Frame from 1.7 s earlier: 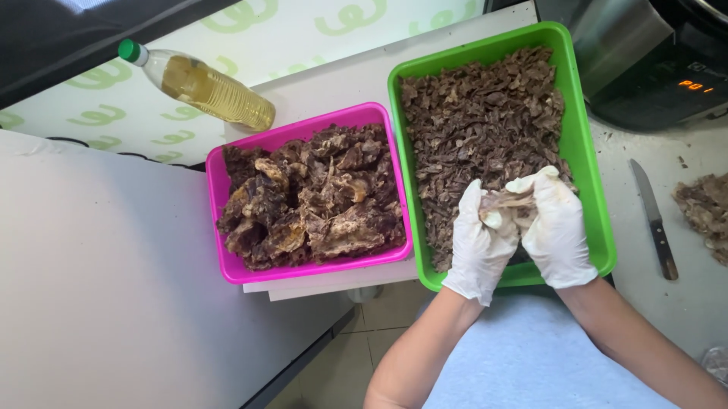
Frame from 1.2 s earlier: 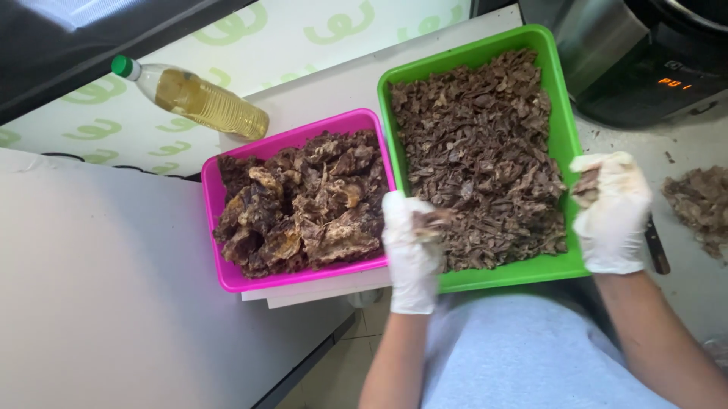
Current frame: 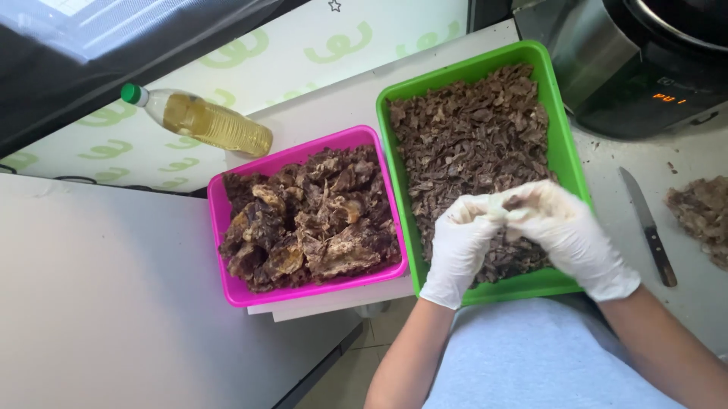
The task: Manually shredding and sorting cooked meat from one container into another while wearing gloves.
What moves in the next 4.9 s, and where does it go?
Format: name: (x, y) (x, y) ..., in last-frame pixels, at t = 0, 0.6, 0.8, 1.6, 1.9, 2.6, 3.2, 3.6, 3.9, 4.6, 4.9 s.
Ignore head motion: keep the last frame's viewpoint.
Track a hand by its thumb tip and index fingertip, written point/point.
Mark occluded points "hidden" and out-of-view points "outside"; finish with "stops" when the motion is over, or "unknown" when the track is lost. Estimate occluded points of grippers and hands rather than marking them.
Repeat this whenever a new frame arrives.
piece of cooked meat: (514, 203) (562, 188) (523, 204) (513, 241) (534, 244) (509, 229) (507, 210) (513, 218) (510, 219) (503, 231) (503, 223)
left hand: (500, 208)/(496, 204) (475, 211)/(469, 224) (495, 210)/(502, 221) (518, 252)/(510, 246) (460, 221)/(464, 217) (506, 233)/(507, 235) (474, 210)/(486, 218) (508, 228)/(508, 226) (505, 221)/(511, 217) (507, 234)/(502, 234) (498, 221)/(501, 230)
right hand: (519, 209)/(514, 197) (546, 198)/(548, 192) (533, 208)/(532, 201) (511, 248)/(518, 246) (535, 245)/(534, 253) (509, 237)/(518, 244) (517, 220)/(507, 202) (507, 235)/(502, 223) (512, 231)/(510, 217) (509, 235)/(515, 231) (504, 226)/(509, 226)

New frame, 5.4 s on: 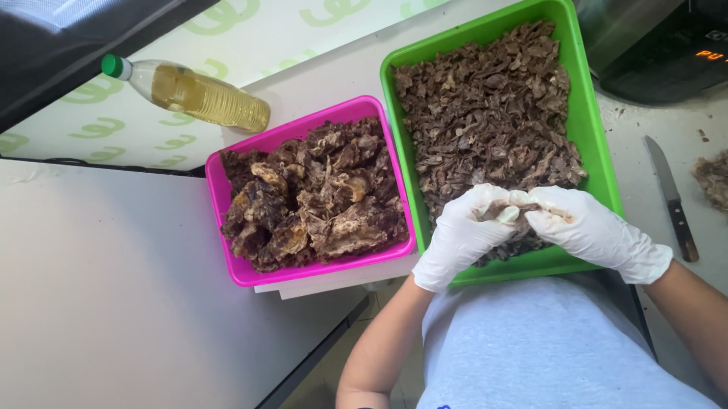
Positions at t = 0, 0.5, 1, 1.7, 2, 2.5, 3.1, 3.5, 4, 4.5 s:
piece of cooked meat: (523, 208) (521, 214) (523, 215) (520, 181) (515, 188) (511, 210) (520, 193) (514, 202) hidden hidden
left hand: (517, 214)/(519, 203) (520, 214)/(514, 209) (523, 223)/(515, 205) (494, 196)/(501, 200) (511, 189)/(514, 195) (462, 173)/(465, 186) (513, 197)/(510, 188) (503, 199)/(509, 199) (487, 153)/(461, 108) (424, 177)/(469, 134)
right hand: (528, 219)/(515, 210) (527, 223)/(524, 213) (523, 222)/(527, 211) (529, 184)/(528, 170) (519, 197)/(521, 183) (541, 207)/(535, 202) (523, 198)/(521, 186) (521, 214)/(516, 198) (530, 129)/(520, 89) (489, 208)/(477, 185)

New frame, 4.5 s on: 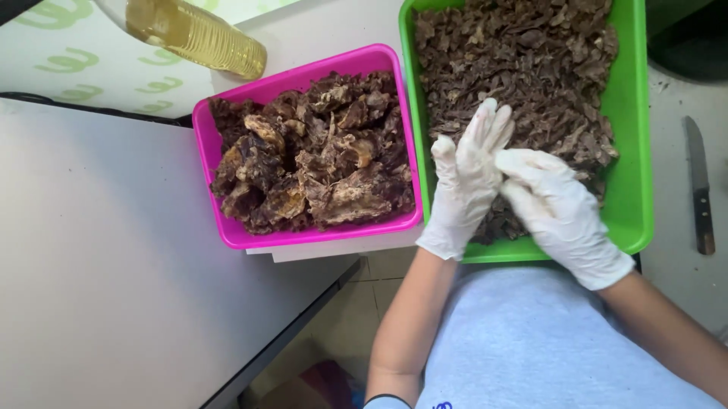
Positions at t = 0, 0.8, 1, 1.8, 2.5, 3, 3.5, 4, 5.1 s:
chunk of cooked meat: hidden hidden hidden hidden hidden hidden (498, 199) (511, 185) (555, 192)
left hand: (439, 149)/(490, 102) (503, 96)/(452, 40) (369, 105)/(457, 37) (551, 189)/(542, 162) (519, 207)/(523, 190) (447, 207)/(454, 205) (436, 209)/(441, 201) (497, 148)/(494, 178) (536, 187)/(538, 175)
right hand: (505, 187)/(494, 161) (469, 229)/(472, 233) (500, 227)/(494, 231) (619, 95)/(586, 10) (560, 121)/(564, 40) (477, 201)/(476, 183) (501, 218)/(489, 206) (514, 195)/(516, 196) (574, 165)/(550, 192)

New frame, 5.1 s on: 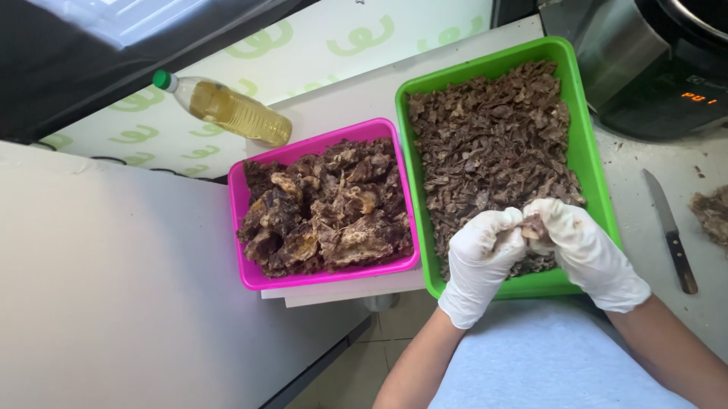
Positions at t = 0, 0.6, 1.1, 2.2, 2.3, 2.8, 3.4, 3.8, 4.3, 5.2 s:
chunk of cooked meat: (532, 231) (520, 212) (546, 215) (542, 213) (539, 222) (547, 228) (594, 205) (540, 211) (527, 224) (519, 229)
left hand: (515, 227)/(514, 216) (495, 223)/(495, 213) (472, 217)/(481, 197) (510, 216)/(503, 207) (533, 233)/(521, 207) (529, 222)/(534, 233) (481, 218)/(475, 206) (531, 217)/(529, 206) (529, 230)/(516, 226) (477, 196)/(480, 206)
right hand: (545, 207)/(530, 232) (522, 226)/(519, 209) (562, 214)/(550, 207) (584, 206)/(571, 220) (569, 213)/(556, 222) (575, 200)/(569, 196) (625, 187)/(609, 197) (539, 214)/(542, 200) (535, 227)/(535, 226) (546, 241)/(550, 244)

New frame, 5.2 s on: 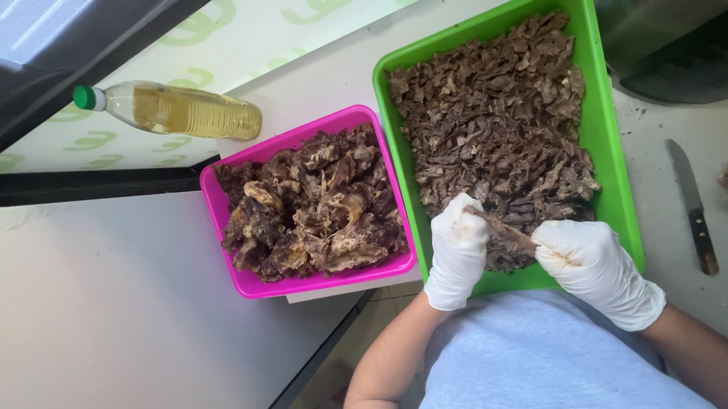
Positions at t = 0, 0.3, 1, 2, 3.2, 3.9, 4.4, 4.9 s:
chunk of cooked meat: (514, 236) (554, 234) (544, 247) (573, 220) (525, 220) (526, 232) (597, 153) (532, 210)
left hand: (468, 201)/(472, 212) (438, 177)/(448, 195) (539, 238)/(535, 241) (505, 208)/(498, 237) (514, 231)/(512, 217) (523, 251)/(521, 242) (453, 247)/(449, 245) (488, 228)/(479, 196)
right hand: (543, 248)/(547, 252) (562, 236)/(552, 236) (549, 231)/(542, 247) (586, 199)/(583, 216) (534, 229)/(523, 224) (542, 204)/(550, 217) (596, 145)/(596, 157) (565, 195)/(528, 193)

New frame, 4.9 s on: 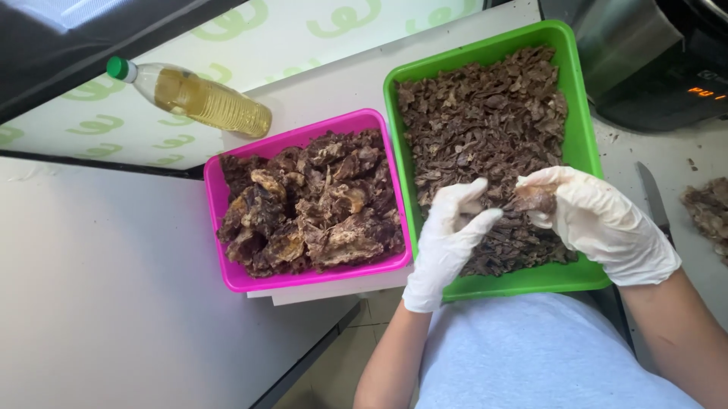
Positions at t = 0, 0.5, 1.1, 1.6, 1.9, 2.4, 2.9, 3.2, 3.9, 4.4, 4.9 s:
chunk of cooked meat: (535, 199) (517, 208) (522, 221) (501, 220) (512, 228) (519, 245) (463, 236) (500, 225) (525, 237) (499, 259) (512, 233)
left hand: (493, 216)/(485, 188) (504, 177)/(517, 191) (514, 191)/(526, 207) (492, 183)/(496, 216) (501, 193)/(515, 222) (513, 220)/(512, 249) (460, 194)/(463, 213) (482, 193)/(497, 215) (525, 211)/(538, 228) (538, 272)/(504, 286) (539, 242)/(518, 238)
right hand: (566, 184)/(531, 184) (531, 216)/(527, 194) (530, 217)/(530, 214) (549, 197)/(535, 196) (526, 227)/(524, 220) (553, 226)/(555, 226) (557, 200)/(537, 180) (522, 237)/(513, 204) (529, 240)/(532, 238) (603, 186)/(608, 194) (551, 228)/(542, 210)

